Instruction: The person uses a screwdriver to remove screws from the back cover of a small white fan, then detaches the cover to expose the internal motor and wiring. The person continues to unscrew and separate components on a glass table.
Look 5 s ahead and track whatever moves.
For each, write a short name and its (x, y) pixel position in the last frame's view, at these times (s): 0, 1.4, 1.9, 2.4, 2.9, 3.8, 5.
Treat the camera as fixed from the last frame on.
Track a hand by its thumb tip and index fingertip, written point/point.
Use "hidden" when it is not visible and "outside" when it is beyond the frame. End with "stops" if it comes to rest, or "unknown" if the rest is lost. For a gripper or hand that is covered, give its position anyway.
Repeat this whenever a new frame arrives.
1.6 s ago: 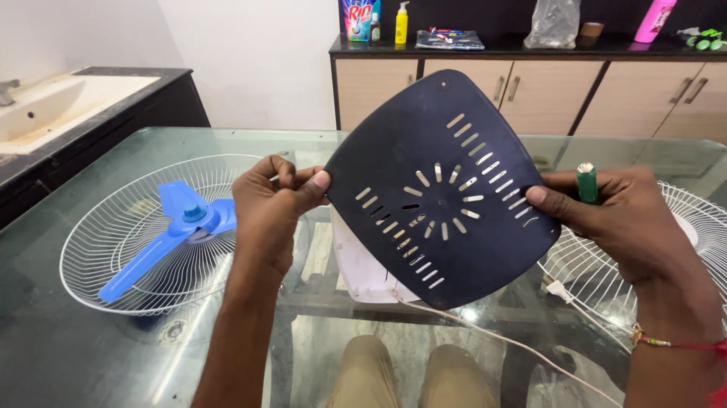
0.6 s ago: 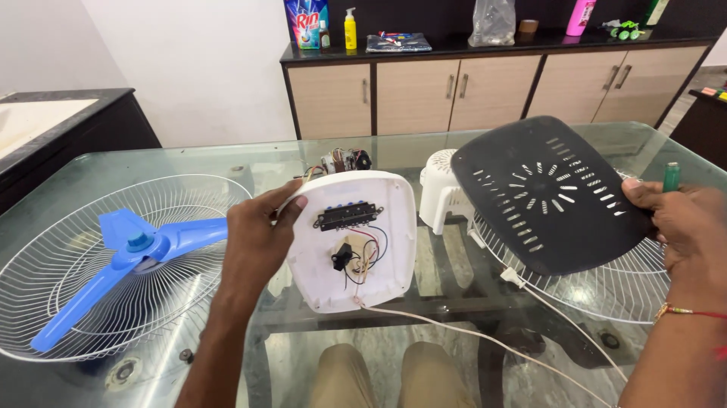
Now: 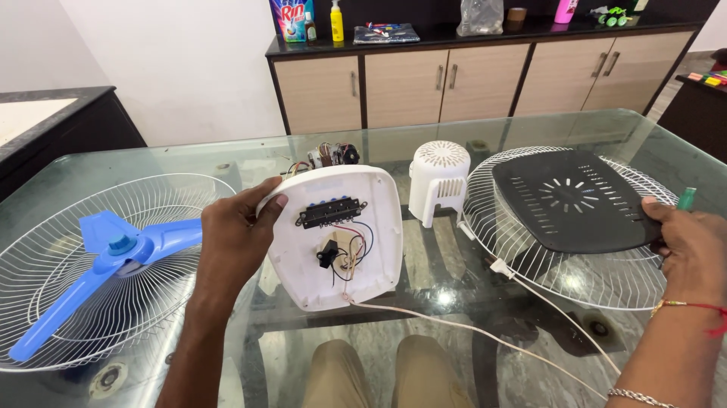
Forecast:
black slotted base cover: (574, 199) (554, 210) (551, 221) stops
green-handled screwdriver: (686, 202) (565, 222) (570, 194) (433, 202) (415, 201) (365, 286) (377, 237)
white fan base with neck and motor: (336, 232) (330, 237) (327, 238) (328, 240) (325, 245) (272, 289) (282, 295)
left hand: (283, 198)/(277, 177) (283, 202)/(274, 181) (281, 202)/(273, 179) (271, 191)/(279, 184) (259, 186)/(288, 207) (211, 216)/(229, 221) (210, 228)/(238, 233)
right hand: (648, 200)/(660, 213) (529, 256)/(560, 212) (531, 220)/(567, 187) (399, 211)/(399, 183) (385, 202)/(399, 214) (331, 302)/(314, 280) (375, 257)/(366, 210)

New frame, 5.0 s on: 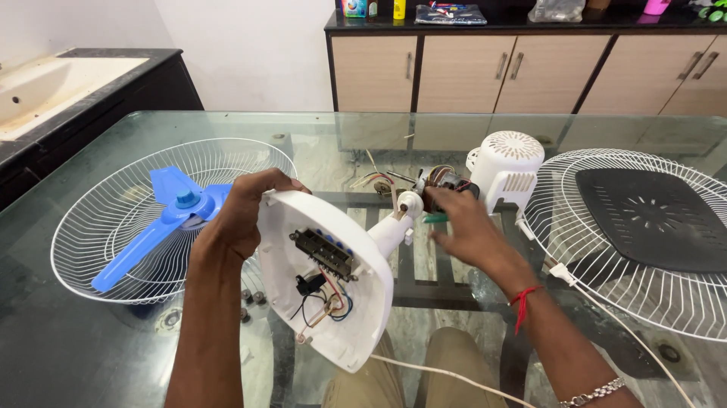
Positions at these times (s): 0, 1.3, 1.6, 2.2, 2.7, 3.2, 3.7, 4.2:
green-handled screwdriver: (436, 218) (511, 183) (407, 266) (413, 285) (418, 293) (430, 275) (569, 209) (549, 226)
white fan base with neck and motor: (344, 261) (347, 269) (349, 276) (362, 286) (360, 296) (378, 300) (370, 289) (364, 279)
left hand: (285, 186)/(307, 195) (282, 193)/(302, 200) (288, 196)/(306, 199) (302, 197)/(321, 202) (298, 175)/(313, 182) (397, 236)/(396, 211) (438, 308)/(423, 248) (421, 312)/(404, 268)
right hand: (432, 238)/(428, 188) (483, 168)/(500, 162) (402, 275)/(374, 238) (401, 297)/(383, 255) (411, 316)/(408, 279) (410, 296)/(414, 262) (527, 227)/(550, 196) (516, 244)/(528, 238)

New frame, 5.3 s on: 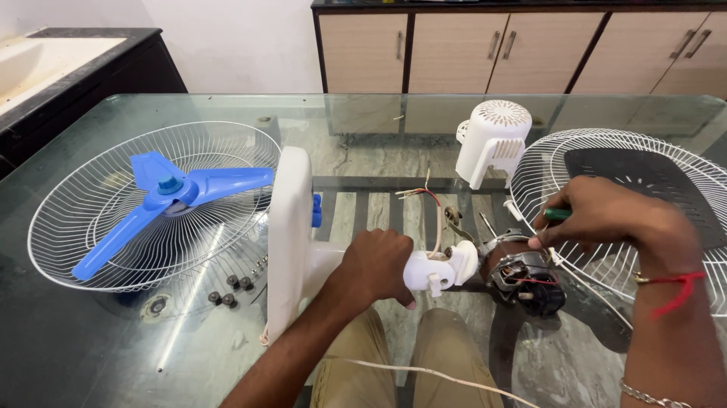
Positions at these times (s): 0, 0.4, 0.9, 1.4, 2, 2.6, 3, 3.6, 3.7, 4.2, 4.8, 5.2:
green-handled screwdriver: (557, 214) (551, 208) (534, 217) (529, 221) (529, 221) (522, 223) (528, 228) (517, 240) (519, 222) (497, 200) (443, 244) (438, 259)
white fan base with neck and motor: (352, 266) (352, 279) (350, 274) (351, 270) (352, 263) (347, 258) (348, 260) (339, 279) (340, 279) (324, 288) (318, 294) (313, 296)
left hand: (408, 312)/(395, 266) (402, 292)/(403, 267) (397, 286)/(404, 266) (400, 292)/(400, 269) (410, 309)/(410, 251) (399, 297)/(406, 270) (404, 300)/(408, 273) (394, 316)/(398, 284) (392, 317)/(397, 285) (374, 332)/(378, 293) (354, 319)/(342, 285) (357, 322)/(336, 292)
right hand: (535, 247)/(547, 231) (530, 225)/(531, 209) (519, 237)/(522, 219) (517, 241)/(519, 223) (515, 241)/(518, 223) (507, 242)/(514, 229) (514, 248)/(519, 233) (508, 259)/(510, 248) (499, 237)/(497, 221) (496, 206)/(495, 187) (441, 245)/(431, 236) (448, 269)/(438, 253)

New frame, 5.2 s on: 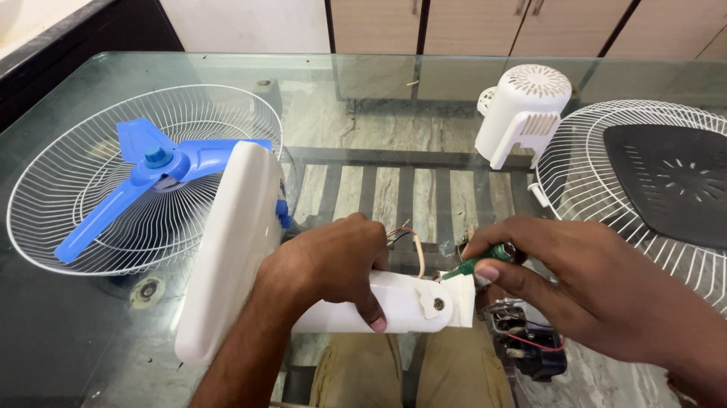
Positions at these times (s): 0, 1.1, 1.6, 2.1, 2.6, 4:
green-handled screwdriver: (475, 263) (512, 277) (483, 271) (462, 273) (464, 284) (461, 287)
right hand: (487, 276)/(473, 254) (516, 284)/(515, 264) (478, 279)/(477, 255) (468, 274)/(459, 258) (473, 305)/(466, 284) (478, 296)/(458, 276)

